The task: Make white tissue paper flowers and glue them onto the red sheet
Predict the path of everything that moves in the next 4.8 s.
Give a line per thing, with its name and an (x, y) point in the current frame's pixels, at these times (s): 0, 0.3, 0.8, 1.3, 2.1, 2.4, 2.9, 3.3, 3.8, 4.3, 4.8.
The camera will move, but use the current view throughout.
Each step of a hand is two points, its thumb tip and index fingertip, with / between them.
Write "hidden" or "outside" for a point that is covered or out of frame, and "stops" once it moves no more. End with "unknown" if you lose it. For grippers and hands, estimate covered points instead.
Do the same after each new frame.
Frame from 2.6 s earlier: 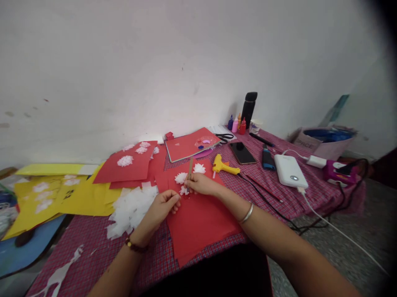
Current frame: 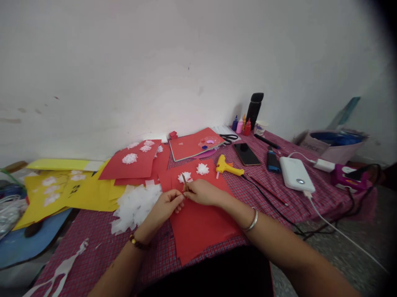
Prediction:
metal tweezers: (185, 182) (185, 185) (184, 190) (184, 190) (184, 190) (184, 190) (184, 190) (184, 190) (184, 190) (184, 191) hidden

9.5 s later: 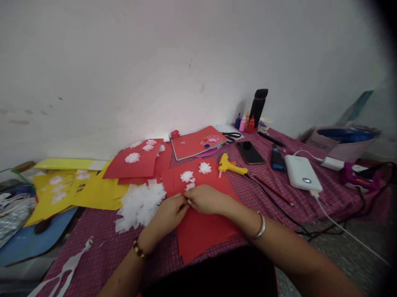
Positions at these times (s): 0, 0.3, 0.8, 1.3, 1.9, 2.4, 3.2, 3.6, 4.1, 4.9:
metal tweezers: hidden hidden (189, 203) (189, 204) (189, 205) (189, 207) (188, 209) (187, 211) stops

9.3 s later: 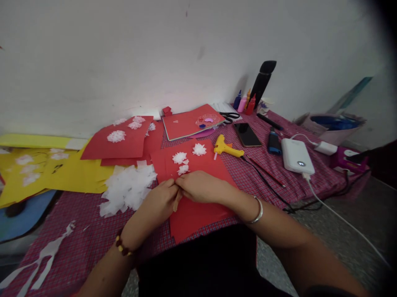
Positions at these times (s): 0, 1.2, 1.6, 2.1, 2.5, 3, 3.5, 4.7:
metal tweezers: (177, 200) (178, 203) (178, 204) (178, 203) (178, 201) (178, 202) (189, 151) (194, 146)
left hand: (179, 194)/(183, 197) (181, 195)/(181, 197) (180, 195)/(182, 198) (180, 194)/(182, 199) (180, 194)/(184, 196) (179, 194)/(183, 198) (161, 176)/(162, 179) (179, 177)/(178, 181)
right hand: (182, 190)/(182, 189) (182, 189)/(182, 189) (183, 190)/(182, 189) (181, 190)/(181, 189) (182, 191)/(182, 190) (182, 191)/(182, 190) (185, 153)/(188, 159) (188, 154)/(185, 156)

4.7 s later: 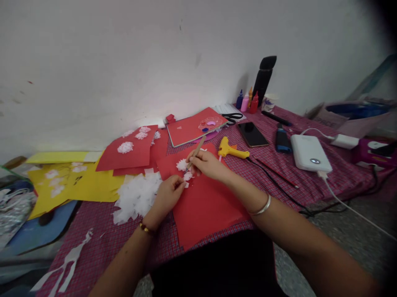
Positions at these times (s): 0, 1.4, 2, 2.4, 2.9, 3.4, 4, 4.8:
metal tweezers: (196, 152) (192, 168) (194, 159) (191, 163) (190, 164) (193, 160) (196, 158) (199, 158)
folded white tissue petal: (186, 185) (180, 176) (183, 173) (183, 173) (183, 174) (182, 174) hidden hidden
left hand: (184, 183)/(183, 187) (178, 175)/(175, 181) (179, 175)/(178, 178) (181, 174)/(179, 178) (182, 174)/(180, 179) (181, 173)/(181, 178) (126, 192)/(124, 196) (162, 176)/(164, 178)
right hand: (191, 160)/(188, 162) (192, 176)/(192, 179) (190, 167)/(191, 172) (189, 170)/(185, 174) (188, 171)/(184, 175) (190, 165)/(188, 169) (190, 163)/(191, 165) (184, 163)/(184, 165)

